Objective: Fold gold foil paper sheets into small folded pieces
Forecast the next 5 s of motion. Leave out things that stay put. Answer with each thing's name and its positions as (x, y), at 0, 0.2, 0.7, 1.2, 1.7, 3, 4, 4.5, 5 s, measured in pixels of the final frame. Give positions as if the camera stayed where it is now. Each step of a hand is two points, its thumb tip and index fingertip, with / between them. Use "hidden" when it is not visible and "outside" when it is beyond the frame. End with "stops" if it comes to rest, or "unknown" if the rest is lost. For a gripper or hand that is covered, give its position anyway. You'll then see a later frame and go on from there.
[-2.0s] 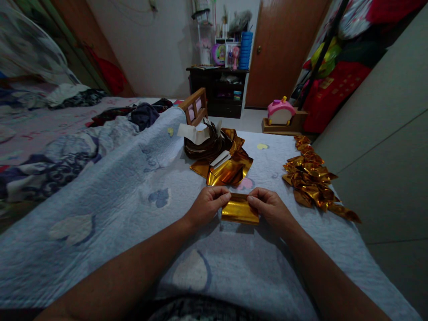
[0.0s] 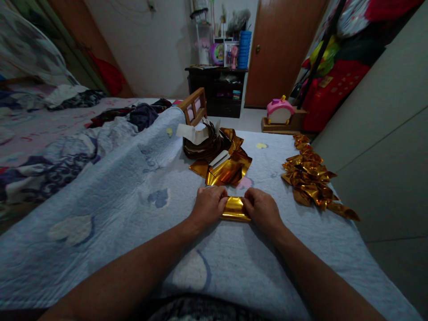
left hand: (226, 198)/(227, 200) (226, 198)/(226, 196) (231, 205)/(232, 209) (231, 213)/(234, 211) (229, 219)/(237, 206) (224, 217)/(235, 208) (228, 214)/(227, 216) (227, 208)/(223, 213) (227, 208)/(220, 212)
right hand: (245, 199)/(245, 203) (245, 199)/(245, 202) (247, 198)/(244, 193) (241, 199)/(239, 206) (234, 213)/(239, 206) (247, 223)/(242, 214) (240, 212)/(238, 219) (244, 209)/(242, 213) (244, 208)/(243, 212)

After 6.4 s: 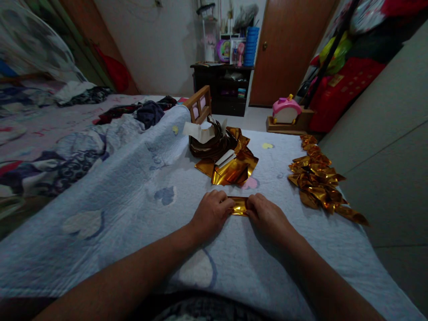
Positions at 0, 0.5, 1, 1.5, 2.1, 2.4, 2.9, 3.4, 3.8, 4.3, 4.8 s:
small gold foil sheet with white backing: (239, 206) (237, 206) (239, 206) (240, 208) (240, 206) (241, 207) (240, 206) (237, 203) (240, 204) (241, 202) (245, 197)
left hand: (231, 209)/(232, 208) (233, 223)/(236, 218) (231, 226)/(235, 220) (231, 222)/(234, 217) (228, 220)/(232, 217) (228, 220)/(231, 218) (234, 217)/(232, 211) (238, 209)/(236, 210) (237, 209)/(237, 209) (230, 202)/(232, 204) (231, 200)/(235, 200)
right hand: (249, 209)/(248, 210) (243, 212)/(241, 215) (244, 219)/(235, 217) (249, 224)/(232, 213) (267, 228)/(250, 226) (270, 223)/(261, 232) (245, 215)/(242, 216) (238, 212)/(236, 210) (243, 209)/(241, 211) (257, 202)/(257, 208) (254, 204)/(252, 193)

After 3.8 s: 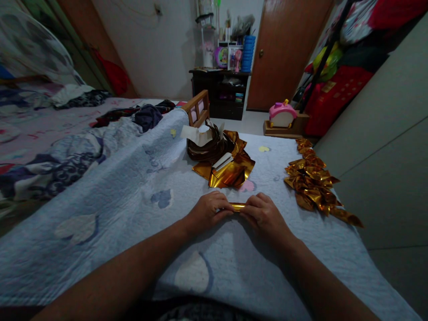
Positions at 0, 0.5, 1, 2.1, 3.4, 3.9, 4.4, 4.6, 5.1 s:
small gold foil sheet with white backing: (237, 207) (239, 205) (242, 200) (240, 200) (237, 202) (234, 210) (234, 212) (233, 210) (231, 207)
left hand: (234, 211)/(234, 212) (227, 205)/(229, 207) (228, 203)/(232, 203) (228, 205)/(231, 206) (233, 196)/(235, 199) (230, 198)/(225, 181) (225, 201)/(229, 192) (227, 199)/(228, 187) (229, 193)/(225, 193)
right hand: (240, 212)/(238, 214) (254, 205)/(254, 211) (251, 206)/(249, 195) (246, 207)/(251, 202) (252, 199)/(256, 191) (247, 206)/(248, 207) (247, 211)/(245, 213) (248, 209)/(247, 210) (244, 215)/(239, 207)

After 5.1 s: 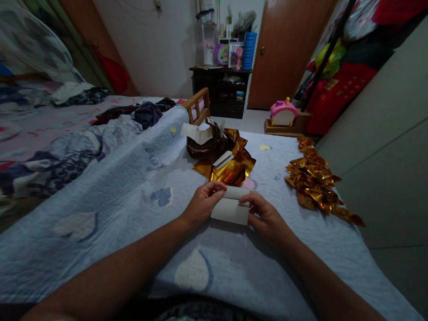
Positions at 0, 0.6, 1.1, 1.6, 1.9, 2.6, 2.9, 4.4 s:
small gold foil sheet with white backing: (231, 205) (237, 201) (237, 202) (236, 197) (238, 196) stops
left hand: (229, 191)/(225, 191) (231, 196)/(229, 195) (234, 204)/(230, 196) (233, 204)/(230, 194) (228, 197)/(233, 197) (231, 200)/(229, 198) (231, 198)/(226, 196) (234, 204)/(237, 195)
right hand: (244, 214)/(239, 205) (246, 210)/(244, 209) (238, 219)/(237, 211) (243, 210)/(242, 211) (244, 204)/(246, 205) (245, 202)/(255, 185) (247, 199)/(244, 195) (248, 198)/(249, 199)

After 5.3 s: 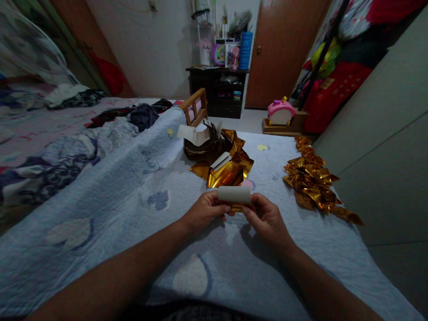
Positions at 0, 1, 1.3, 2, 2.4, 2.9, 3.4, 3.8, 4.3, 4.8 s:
left hand: (235, 210)/(235, 198) (235, 206)/(237, 201) (235, 206)/(237, 201) (234, 206)/(235, 202) (231, 204)/(230, 204) (229, 203)/(224, 201) (226, 200)/(225, 202) (227, 204)/(223, 209) (228, 206)/(224, 210) (229, 206)/(227, 210)

